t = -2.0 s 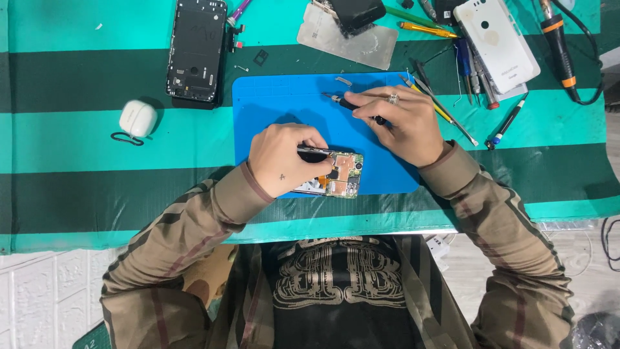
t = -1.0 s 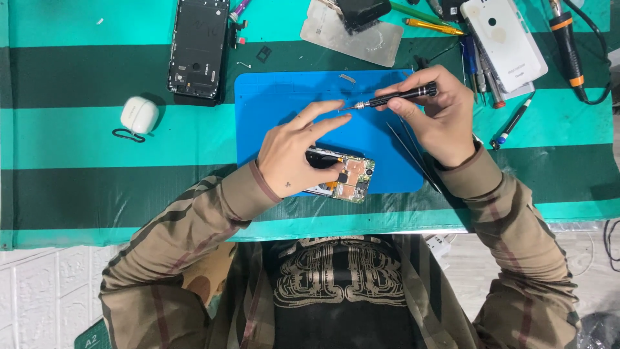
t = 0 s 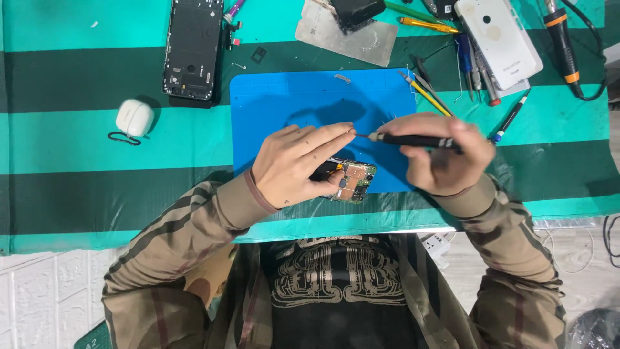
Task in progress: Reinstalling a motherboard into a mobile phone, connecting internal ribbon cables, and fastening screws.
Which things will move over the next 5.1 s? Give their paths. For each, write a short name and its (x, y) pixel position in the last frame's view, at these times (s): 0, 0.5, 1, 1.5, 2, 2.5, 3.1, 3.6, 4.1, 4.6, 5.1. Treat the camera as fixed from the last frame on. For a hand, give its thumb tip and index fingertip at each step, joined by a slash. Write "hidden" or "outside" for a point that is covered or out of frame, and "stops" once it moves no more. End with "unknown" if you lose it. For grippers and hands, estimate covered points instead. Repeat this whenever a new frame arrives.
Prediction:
black precision screwdriver: (407, 141) (391, 141) (396, 137) (400, 125) (396, 133) (401, 123) (410, 114) (411, 115) (412, 116) (408, 125) (403, 134)
left hand: (344, 165)/(354, 133) (338, 167)/(353, 136) (339, 167)/(354, 136) (338, 170)/(355, 138) (338, 168)/(357, 143) stops
right hand: (412, 148)/(455, 119) (392, 152)/(426, 115) (395, 146)/(431, 108) (400, 131)/(438, 84) (393, 140)/(430, 95) (401, 127)/(433, 80) (405, 119)/(440, 68) (406, 120)/(443, 70) (409, 119)/(446, 71) (404, 131)/(439, 87) (397, 142)/(434, 99)

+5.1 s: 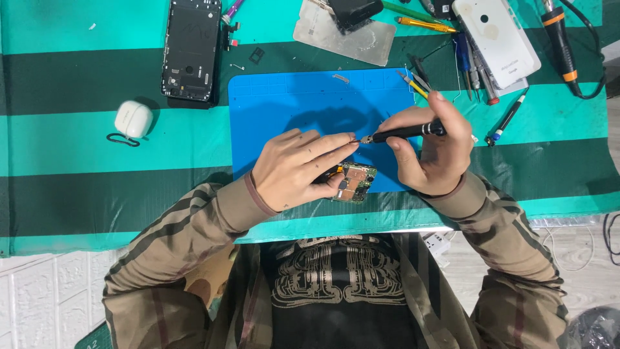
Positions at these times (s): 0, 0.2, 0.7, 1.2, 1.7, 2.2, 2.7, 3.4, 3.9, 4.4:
black precision screwdriver: (401, 133) (396, 136) (390, 142) (391, 139) (395, 135) (401, 128) (369, 146) (365, 149) (359, 151) (347, 143)
left hand: (343, 170)/(356, 144) (341, 169)/(355, 146) (340, 168)/(354, 147) (341, 169)/(356, 150) (341, 168)/(357, 152) (339, 156)/(339, 147) (335, 155)/(335, 150) stops
right hand: (395, 141)/(431, 98) (390, 142)/(434, 96) (386, 153)/(435, 107) (389, 146)/(439, 99) (396, 137)/(441, 89) (396, 133)/(430, 109) (363, 152)/(385, 136) (360, 157)/(378, 143) (353, 160)/(368, 146) (343, 149)/(347, 137)

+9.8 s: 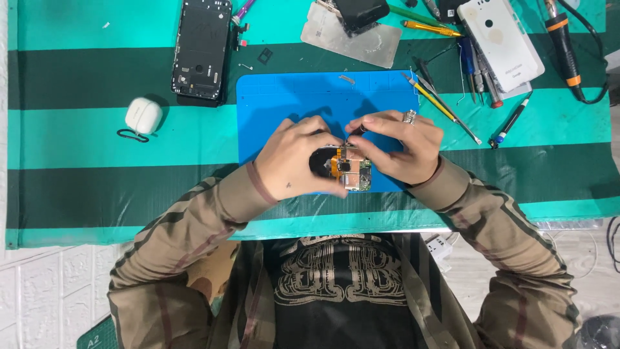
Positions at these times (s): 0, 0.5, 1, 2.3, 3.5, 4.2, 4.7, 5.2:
opened phone with exposed motherboard: (326, 169) (326, 167) (326, 167) (330, 134) (330, 134) (323, 136) stops
black precision screwdriver: (356, 133) (347, 139) (347, 140) (417, 73) (353, 69) (402, 106) (400, 112) (395, 119)
small metal bracket: (347, 80) (347, 80) (347, 80) (347, 80) hidden (360, 133) (349, 133) (348, 139)
left hand: (353, 193)/(339, 147) (334, 190)/(332, 146) (336, 189)/(332, 148) (343, 162)/(340, 129) (342, 165)/(332, 114) (359, 148)/(357, 127) (342, 133)/(344, 138) (329, 133)/(340, 136)
right hand: (347, 138)/(360, 122) (350, 142)/(351, 133) (349, 145)/(350, 140) (419, 70)/(410, 51) (345, 75)/(352, 60) (356, 129)/(362, 119) (360, 136)/(361, 129) (357, 141)/(353, 145)

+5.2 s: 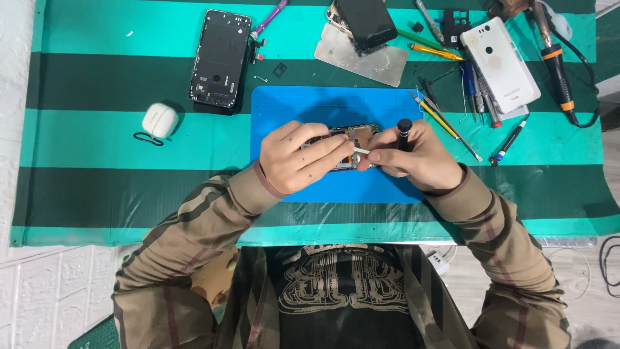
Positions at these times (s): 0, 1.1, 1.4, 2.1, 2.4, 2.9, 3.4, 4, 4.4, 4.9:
black precision screwdriver: (404, 135) (403, 132) (396, 134) (387, 137) (387, 139) (386, 137) (396, 133) stops
left hand: (345, 145)/(354, 148) (357, 155)/(356, 157) (353, 163)/(349, 161) (359, 172)/(351, 153) (361, 166)/(354, 152) (359, 163)/(351, 152) (357, 166)/(353, 152) (359, 168)/(358, 159) (358, 167)/(354, 164) (359, 163)/(353, 165)
right hand: (368, 155)/(364, 158) (363, 151)/(365, 145) (366, 151)/(360, 135) (355, 163)/(359, 142) (357, 161)/(358, 138) (356, 160)/(355, 130) (369, 139)/(373, 136) (373, 141)/(378, 140) stops

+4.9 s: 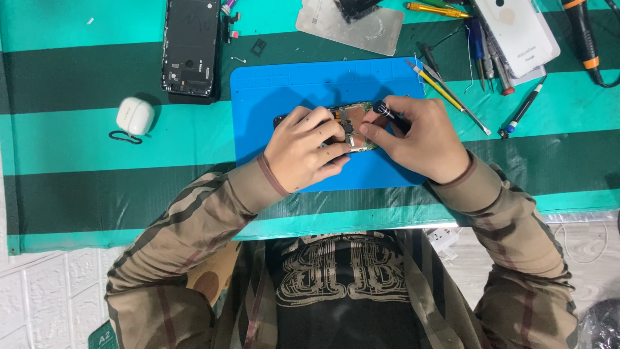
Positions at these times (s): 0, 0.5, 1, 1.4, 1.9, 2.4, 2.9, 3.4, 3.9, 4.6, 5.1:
black precision screwdriver: (389, 114) (392, 114) (404, 101) (455, 55) (394, 63) (390, 64) (392, 65) (391, 68) (380, 97) (382, 103) (388, 116)
left hand: (350, 148)/(344, 151) (350, 148)/(344, 151) (349, 149)/(346, 150) (350, 154)/(343, 136) (349, 142)/(337, 123) (347, 141)/(335, 121) (338, 123)/(329, 116) (333, 120)/(326, 113) (336, 119)/(325, 110) (335, 119)/(330, 119) (344, 131)/(333, 120)
right hand: (365, 125)/(372, 123) (366, 125)/(374, 125) (376, 105)/(381, 104) (458, 48)/(458, 50) (394, 69)/(399, 55) (390, 69)/(397, 56) (391, 70)/(399, 55) (392, 73)/(399, 59) (388, 101)/(393, 85) (384, 109)/(393, 95) (383, 122)/(395, 107)

